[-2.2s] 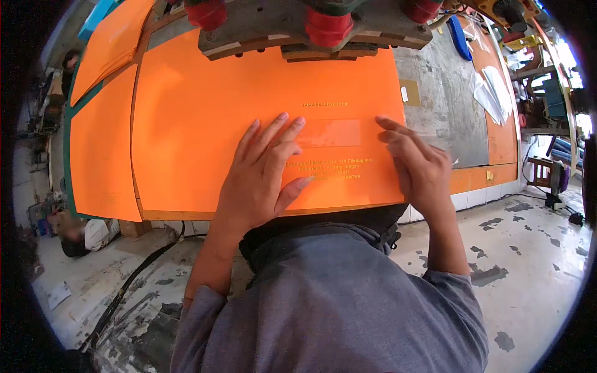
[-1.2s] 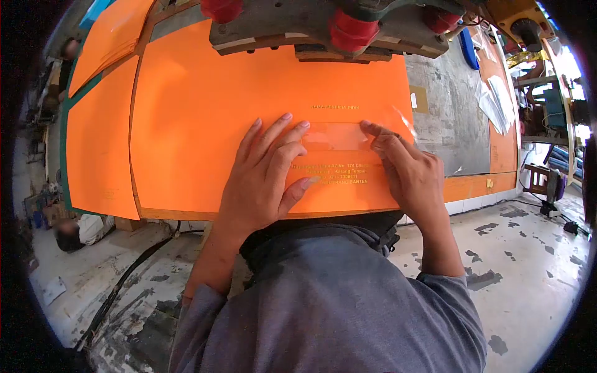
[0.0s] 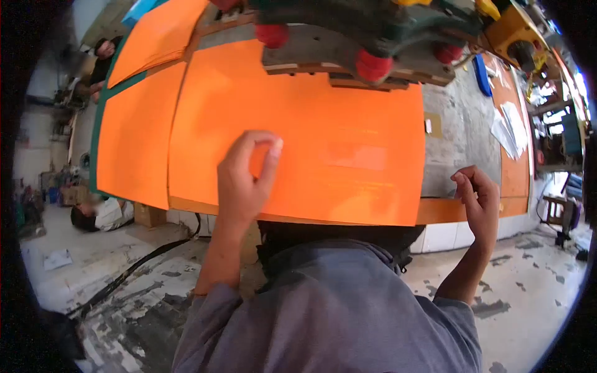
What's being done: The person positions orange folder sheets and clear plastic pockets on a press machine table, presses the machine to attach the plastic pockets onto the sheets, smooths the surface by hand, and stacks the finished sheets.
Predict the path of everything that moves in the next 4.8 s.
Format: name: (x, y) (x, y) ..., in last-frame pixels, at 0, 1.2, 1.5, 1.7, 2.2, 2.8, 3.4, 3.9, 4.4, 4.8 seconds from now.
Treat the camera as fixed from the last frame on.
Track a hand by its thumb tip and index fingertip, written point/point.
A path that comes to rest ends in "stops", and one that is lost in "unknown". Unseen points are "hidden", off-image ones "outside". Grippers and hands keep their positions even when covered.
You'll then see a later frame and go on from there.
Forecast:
orange folder sheet with clear pocket: (294, 138) (166, 104) (144, 108) (148, 106) hidden hidden (156, 31) stops
left hand: (277, 145)/(270, 137) (75, 104)/(76, 118) (102, 102)/(93, 109) (143, 119)/(133, 118) unknown
right hand: (458, 174)/(456, 180) (447, 155)/(448, 159) (446, 153)/(448, 158) stops

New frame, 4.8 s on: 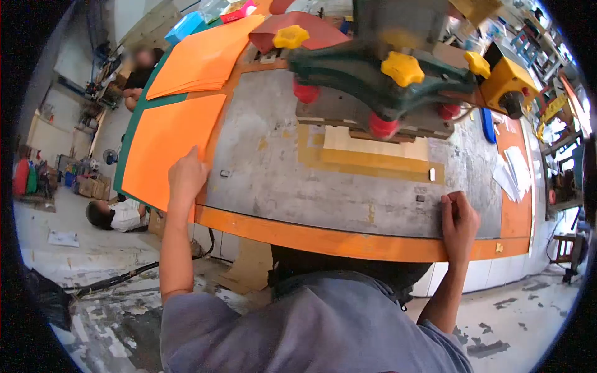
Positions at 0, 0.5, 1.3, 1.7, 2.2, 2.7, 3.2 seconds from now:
orange folder sheet with gold lettering: (168, 149) (165, 146) (216, 156) (240, 159) (272, 171) (319, 186) (330, 188)
left hand: (200, 164)/(194, 148) (179, 150)/(180, 151) (299, 179)/(295, 174) (341, 191)/(344, 177) (383, 205)/(393, 195) (382, 235)/(392, 207) (244, 128)/(226, 122)
right hand: (446, 195)/(449, 202) (446, 199)/(448, 204) (445, 199)/(447, 204) (445, 199)/(448, 203) (448, 202)/(450, 207) (429, 195)/(440, 183) (439, 165)/(440, 160)

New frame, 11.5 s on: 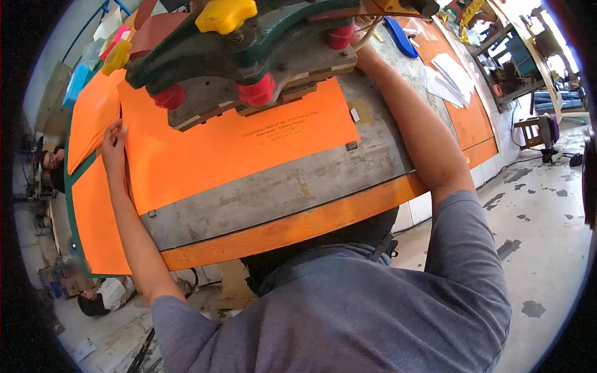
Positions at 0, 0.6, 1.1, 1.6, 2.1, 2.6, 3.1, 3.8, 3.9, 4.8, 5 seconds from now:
orange folder sheet with gold lettering: (224, 140) (224, 140) (224, 140) (224, 140) (222, 137) (235, 127) (234, 127) (223, 130) stops
left hand: (124, 122)/(121, 119) (121, 124)/(121, 122) (116, 123)/(115, 121) (59, 169)/(66, 159) (256, 204)/(237, 170) (264, 207)/(246, 171) (268, 206)/(250, 172) (285, 214)/(264, 172) (285, 214)/(264, 172) (250, 232)/(246, 220) (254, 241)/(249, 228)

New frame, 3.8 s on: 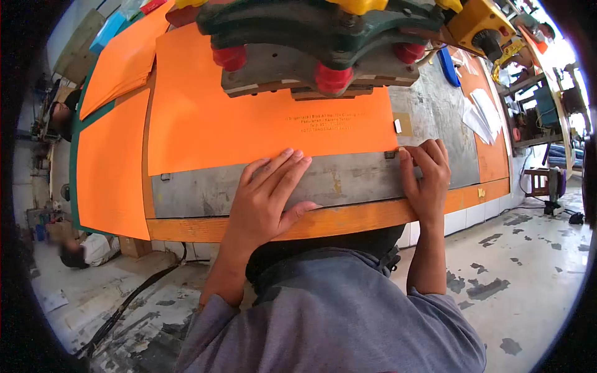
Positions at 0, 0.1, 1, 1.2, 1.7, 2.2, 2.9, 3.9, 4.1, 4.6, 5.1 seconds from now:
left hand: (315, 207)/(305, 160) (315, 206)/(305, 160) (282, 217)/(280, 204) (285, 227)/(281, 213) (279, 217)/(279, 208) (282, 216)/(282, 209) (296, 192)/(286, 175) (293, 185)/(283, 165) (291, 185)/(281, 166) (292, 184)/(282, 166) (288, 180)/(279, 165)
right hand: (404, 152)/(406, 153) (405, 151)/(407, 152) (422, 167)/(424, 181) (428, 173)/(429, 186) (432, 174)/(431, 187) (432, 177)/(430, 188) (429, 182)/(428, 188) (430, 179)/(425, 186) (432, 180)/(426, 184) (460, 133)/(463, 136) (464, 120)/(474, 122)

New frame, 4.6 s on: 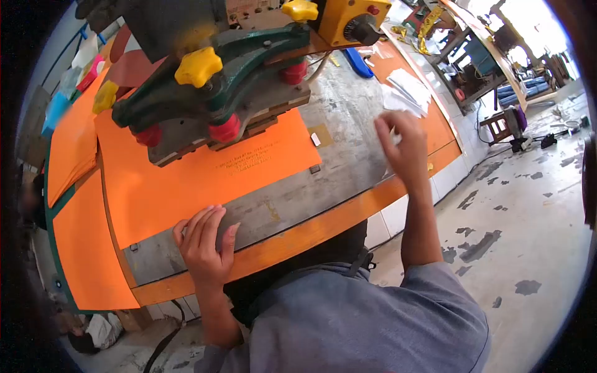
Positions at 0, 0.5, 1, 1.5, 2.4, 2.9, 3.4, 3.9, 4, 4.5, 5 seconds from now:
clear plastic pocket: hidden hidden (394, 94) (397, 99) (315, 185) (227, 236) (220, 232) (243, 237) (234, 227) (255, 208) (300, 188)
left hand: (232, 225)/(220, 212) (228, 223)/(217, 212) (226, 221)/(220, 210) (226, 221)/(221, 211) (241, 235)/(223, 213) (205, 236)/(180, 217) (194, 230)/(172, 213) (206, 244)/(187, 229) (223, 255)/(202, 239) (254, 261)/(238, 240) (182, 263)/(186, 251)
right hand: (376, 123)/(381, 124) (384, 106)/(395, 104) (389, 105)/(395, 106) (400, 99)/(403, 98) (310, 185)/(305, 179) (241, 219)/(234, 212) (249, 227)/(235, 220) (250, 237)/(248, 236) (250, 241)/(250, 238) (249, 256)/(259, 246) (322, 177)/(329, 178)

